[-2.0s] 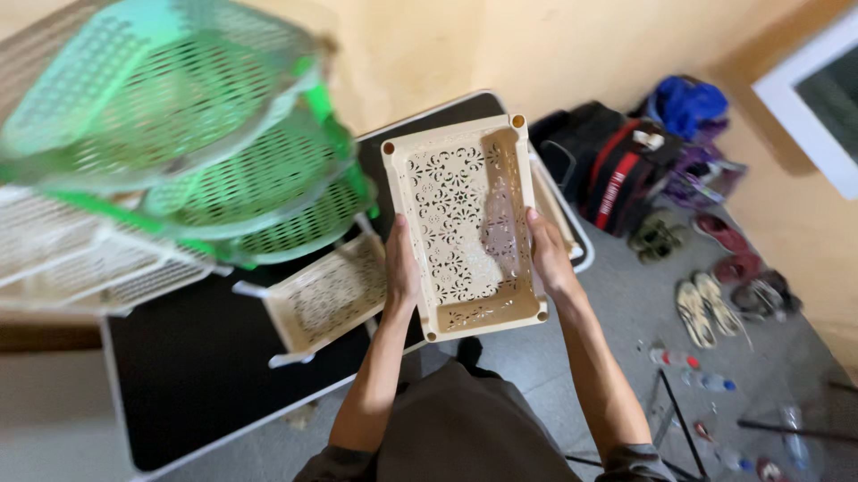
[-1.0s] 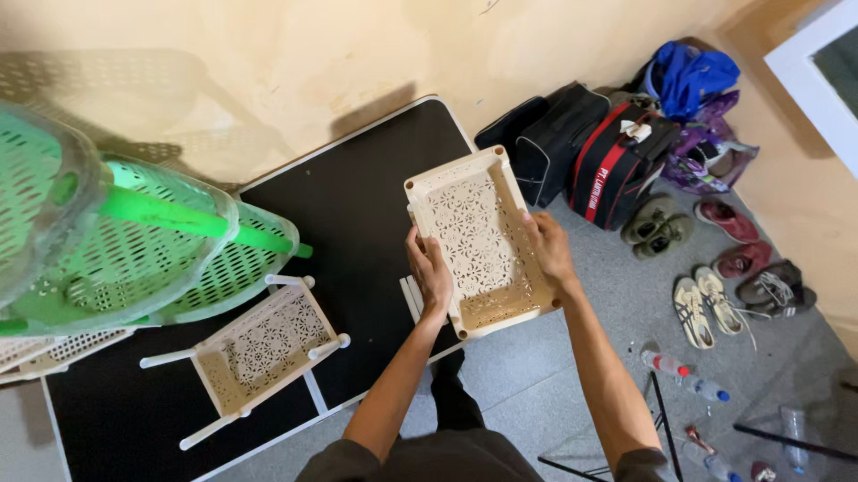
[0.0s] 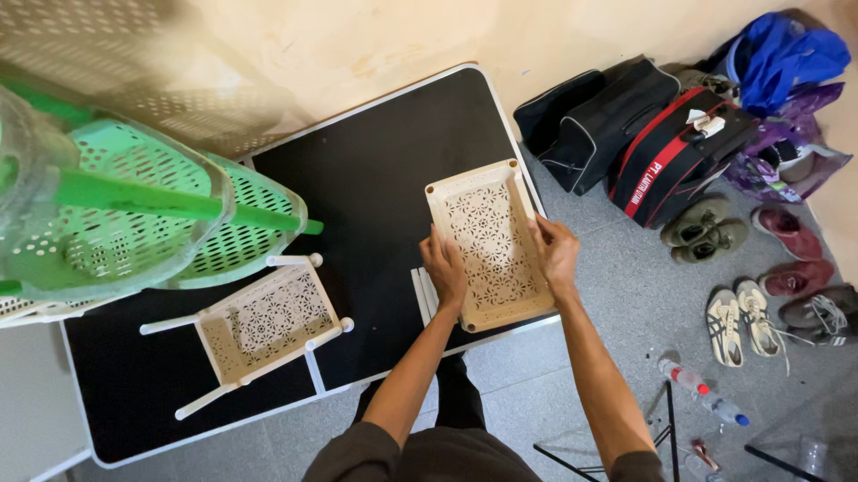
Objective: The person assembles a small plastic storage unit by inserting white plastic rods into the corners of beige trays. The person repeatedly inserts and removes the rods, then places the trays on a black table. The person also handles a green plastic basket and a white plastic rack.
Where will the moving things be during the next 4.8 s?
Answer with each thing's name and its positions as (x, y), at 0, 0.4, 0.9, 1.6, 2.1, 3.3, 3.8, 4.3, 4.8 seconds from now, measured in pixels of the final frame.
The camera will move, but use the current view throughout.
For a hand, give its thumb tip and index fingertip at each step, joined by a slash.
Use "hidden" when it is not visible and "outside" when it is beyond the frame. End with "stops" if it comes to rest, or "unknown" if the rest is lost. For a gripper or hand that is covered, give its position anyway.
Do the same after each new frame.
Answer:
beige perforated tray: (492, 246) (494, 248) (495, 248) (492, 249) (457, 278) stops
beige perforated tray with white feet: (268, 324) (268, 324) (268, 324) (268, 324) (268, 324) (262, 326) (257, 328) (202, 347) (213, 389)
white plastic rod: (202, 402) (202, 402) (202, 402) (202, 402) (202, 402) (191, 401) (192, 404) (82, 442) outside
white plastic rod: (168, 324) (168, 324) (168, 324) (168, 324) (168, 324) (168, 324) (151, 325) (42, 335) (46, 337)
left hand: (450, 244)/(432, 227) (451, 242)/(437, 227) (450, 241)/(439, 228) (445, 249)/(428, 232) (302, 287)/(283, 264) (185, 389)/(192, 391) (179, 393)/(195, 403) (66, 434)/(92, 442) outside/(27, 416)
right hand: (531, 225)/(537, 214) (531, 226)/(538, 221) (531, 227)/(537, 224) (543, 228)/(547, 219) (386, 231)/(384, 212) (295, 332)/(315, 345) (289, 339)/(308, 355) (230, 353)/(256, 378) (206, 331)/(219, 350)

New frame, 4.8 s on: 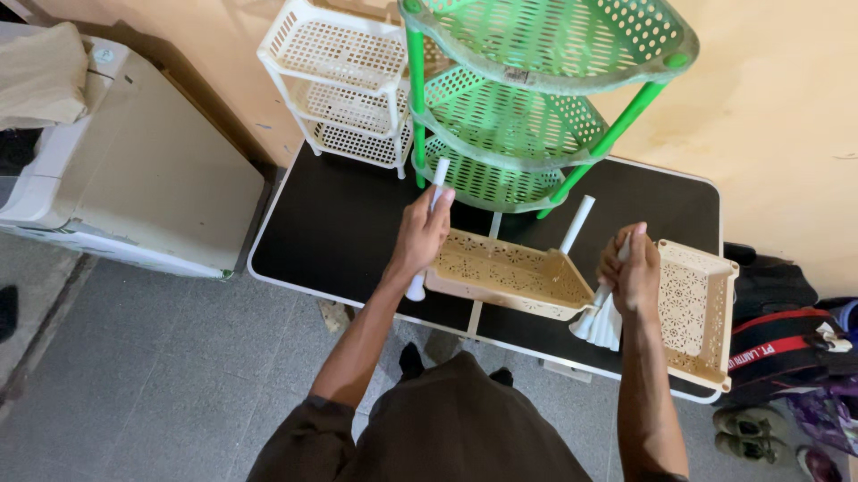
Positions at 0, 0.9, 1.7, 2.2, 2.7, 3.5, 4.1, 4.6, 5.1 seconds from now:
beige perforated tray with white feet: (507, 274) (494, 280) (472, 258) (499, 283) (500, 246) (499, 257) (519, 278) (510, 279) (502, 276)
white plastic rod: (437, 190) (518, 204) (522, 212) (518, 218) (512, 220) (504, 232) (509, 239) (512, 242) (519, 218)
white plastic rod: (447, 166) (480, 172) (519, 167) (534, 175) (528, 138) (517, 157) (531, 170) (537, 178) (519, 175)
left hand: (450, 194)/(454, 205) (520, 225)/(511, 194) (481, 218)/(477, 207) (509, 241)/(503, 201) (499, 231)/(494, 204) (490, 245)/(486, 224) (500, 249)/(492, 223) (498, 252)/(496, 228) (476, 245)/(473, 221)
right hand: (644, 227)/(621, 246) (512, 202)/(517, 194) (551, 214)/(554, 206) (514, 229)/(506, 209) (509, 230)/(514, 213) (499, 243)/(498, 220) (514, 236)/(506, 226) (509, 249)/(502, 239) (520, 229)/(533, 212)

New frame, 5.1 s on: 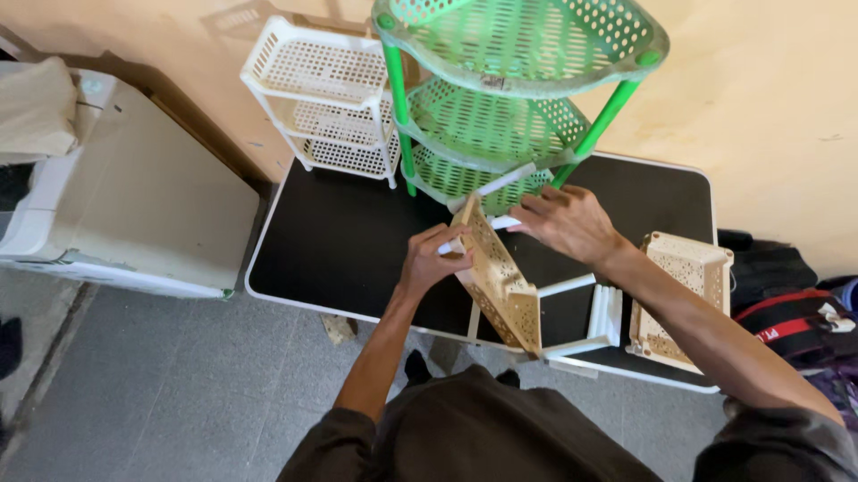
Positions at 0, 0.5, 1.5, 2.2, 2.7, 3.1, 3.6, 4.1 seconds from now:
beige perforated tray with white feet: (497, 278) (500, 281) (484, 287) (479, 267) (472, 270) stops
white plastic rod: (511, 221) (521, 212) (535, 213) (543, 221) (543, 226) (540, 229) (506, 246) (514, 232)
white plastic rod: (507, 178) (510, 179) (470, 203) (440, 197) (425, 208) (424, 217) stops
left hand: (470, 250)/(466, 226) (468, 254)/(464, 231) (438, 282)/(431, 266) (432, 272)/(422, 259) (424, 287)/(408, 270) (427, 293)/(411, 272) (487, 226)/(517, 240) (507, 262)/(520, 240)
right hand: (512, 231)/(524, 213) (517, 223)/(525, 205) (530, 226)/(537, 206) (537, 234)/(542, 213) (540, 240)/(541, 218) (536, 242)/(537, 221) (517, 266)/(490, 252) (540, 207)/(535, 177)

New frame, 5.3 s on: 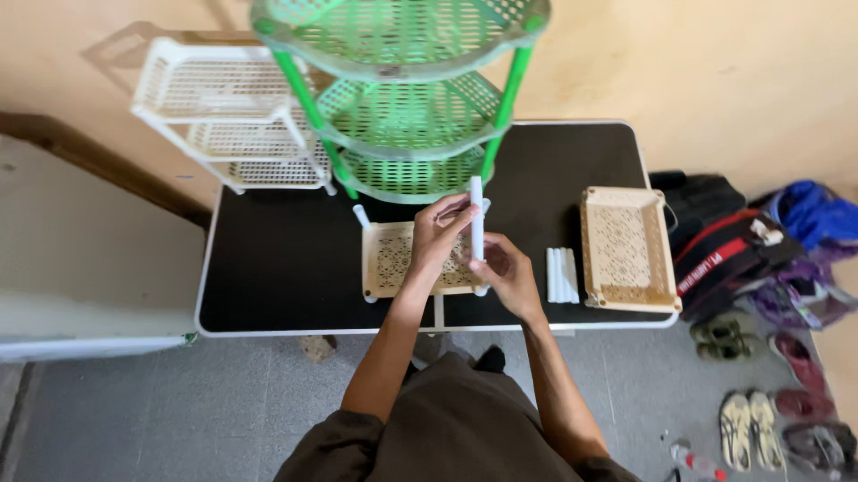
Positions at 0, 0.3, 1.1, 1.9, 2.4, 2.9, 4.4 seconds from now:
white plastic rod: (477, 218) (550, 230) (583, 196) (561, 208) (563, 207) (563, 206) (520, 241)
left hand: (475, 213)/(473, 194) (544, 238)/(540, 219) (566, 211)/(558, 207) (550, 221)/(543, 219) (549, 220)/(543, 216) (550, 219)/(541, 216) (340, 231)/(338, 219)
right hand: (471, 263)/(474, 238) (539, 259)/(537, 250) (571, 221)/(576, 219) (549, 223)/(552, 228) (550, 220)/(553, 223) (549, 221)/(558, 227) (484, 219)/(487, 204)

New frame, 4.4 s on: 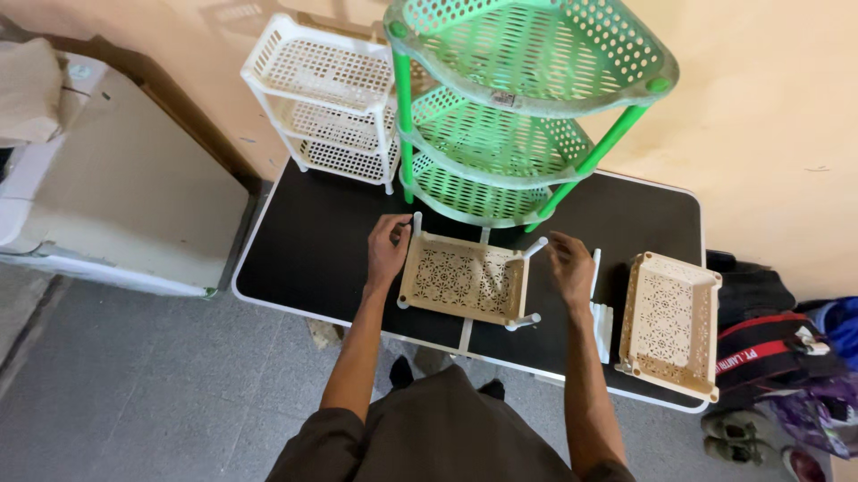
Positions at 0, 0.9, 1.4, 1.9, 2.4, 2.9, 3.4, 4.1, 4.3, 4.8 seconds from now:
beige perforated tray with white feet: (464, 278) (470, 278) (489, 262) (471, 270) (446, 276) (461, 283) (467, 285) (468, 276) (466, 273) (472, 285)
white plastic rod: (417, 224) (419, 220) (419, 181) (421, 189) (510, 235) (497, 235) (500, 233) (494, 241) stops
left hand: (409, 225)/(410, 213) (422, 227)/(421, 214) (418, 199)/(421, 184) (416, 202)/(421, 186) (478, 241)/(482, 226) (479, 244)/(473, 223) (478, 249)/(476, 226) (487, 256)/(480, 233) stops
right hand: (547, 246)/(554, 232) (536, 244)/(535, 238) (573, 215)/(573, 208) (560, 241)/(554, 229) (540, 219)/(526, 209) (504, 239)/(501, 242) (500, 240)/(505, 238) (491, 254)/(488, 238) (490, 253)/(493, 234) (501, 249)/(490, 222)

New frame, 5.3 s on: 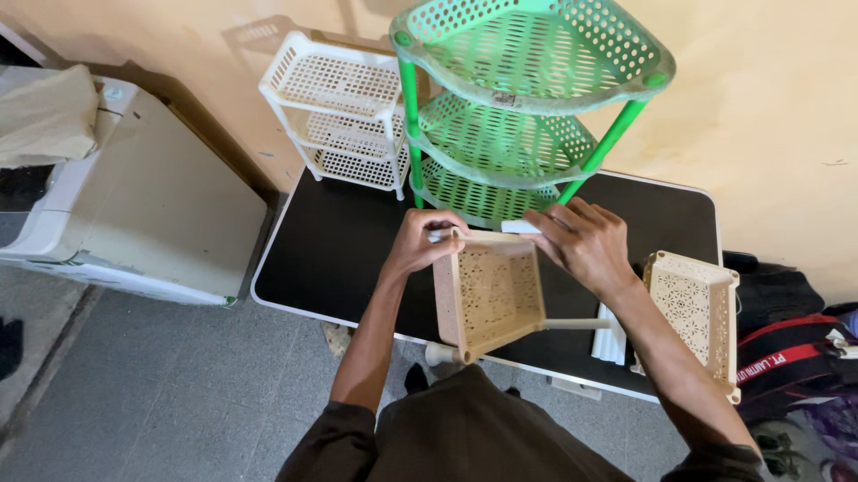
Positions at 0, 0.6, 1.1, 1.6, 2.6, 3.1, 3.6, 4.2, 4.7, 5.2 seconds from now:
beige perforated tray with white feet: (489, 291) (495, 278) (485, 281) (483, 281) (504, 265) (487, 279) (477, 281) stops
white plastic rod: (523, 228) (544, 231) (631, 205) (647, 237) (623, 262) (577, 268) (553, 280) (597, 257) (534, 220) (580, 258)
left hand: (461, 243)/(464, 233) (446, 239)/(453, 226) (400, 232)/(413, 227) (396, 236)/(411, 225) (426, 207)/(421, 198) (428, 251)/(426, 240) (426, 250)/(423, 241) (428, 231)/(424, 224) (519, 250)/(519, 231) (588, 236)/(595, 222)
right hand: (533, 233)/(532, 213) (541, 240)/(551, 221) (603, 216)/(615, 192) (599, 244)/(611, 222) (588, 268)/(592, 271) (551, 274)/(556, 276) (529, 279)/(537, 284) (607, 255)/(588, 258) (539, 218)/(536, 204) (583, 278)/(582, 265)

